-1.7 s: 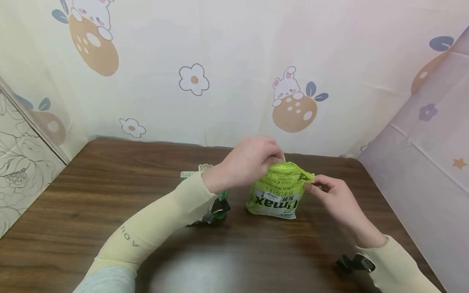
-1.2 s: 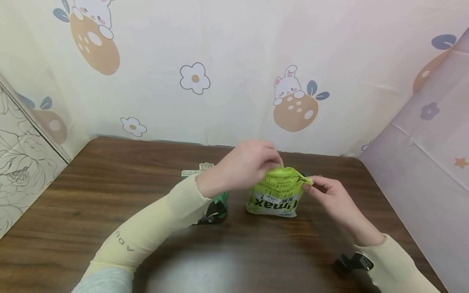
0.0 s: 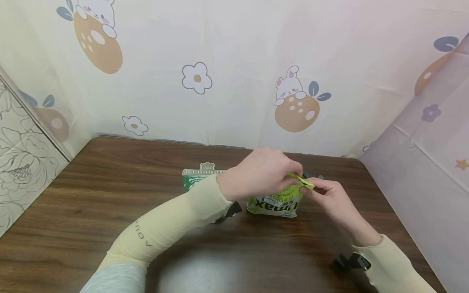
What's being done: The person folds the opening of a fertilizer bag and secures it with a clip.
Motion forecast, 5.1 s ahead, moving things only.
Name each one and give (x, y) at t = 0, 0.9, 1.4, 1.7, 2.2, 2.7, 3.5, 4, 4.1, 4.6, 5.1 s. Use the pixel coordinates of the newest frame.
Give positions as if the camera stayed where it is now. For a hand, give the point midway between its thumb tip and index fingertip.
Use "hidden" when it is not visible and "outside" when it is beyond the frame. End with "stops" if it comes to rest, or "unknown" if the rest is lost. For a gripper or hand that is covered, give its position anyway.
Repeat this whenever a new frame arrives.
right hand: (307, 188) (313, 185) (309, 187) (306, 187) (304, 187) (303, 185) (304, 186) (308, 188) (309, 189) (311, 190) (323, 184)

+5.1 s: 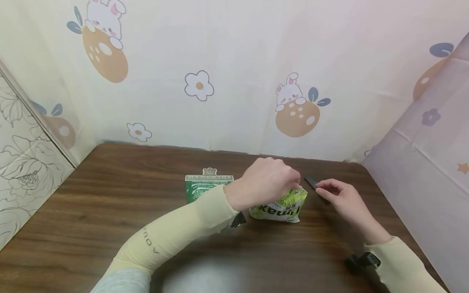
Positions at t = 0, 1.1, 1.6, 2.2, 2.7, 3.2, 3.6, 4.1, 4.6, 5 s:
black clip: (314, 186) (316, 190) (318, 191) (316, 192) (318, 188) (317, 191) (316, 192) (310, 192) (303, 189) (298, 190)
right hand: (325, 188) (332, 186) (333, 187) (331, 187) (333, 189) (334, 192) (334, 192) (328, 191) (320, 189) (315, 188)

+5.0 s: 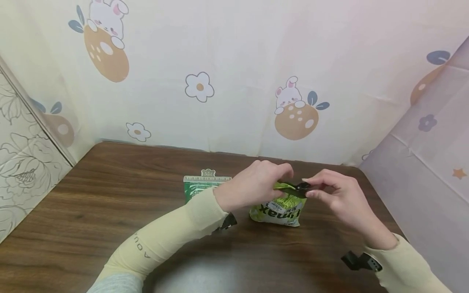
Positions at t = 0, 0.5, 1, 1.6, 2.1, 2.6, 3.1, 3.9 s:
lime green and white fertilizer bag: (278, 206) (278, 206) (278, 206) (277, 205) (280, 217) stops
black clip: (298, 190) (296, 187) (296, 184) (293, 182) (289, 189) (286, 190) (282, 188) (280, 187)
left hand: (297, 190) (294, 189) (296, 184) (292, 182) (288, 188) (285, 187) (284, 185) (281, 183)
right hand: (313, 191) (312, 188) (310, 190) (306, 189) (301, 198) stops

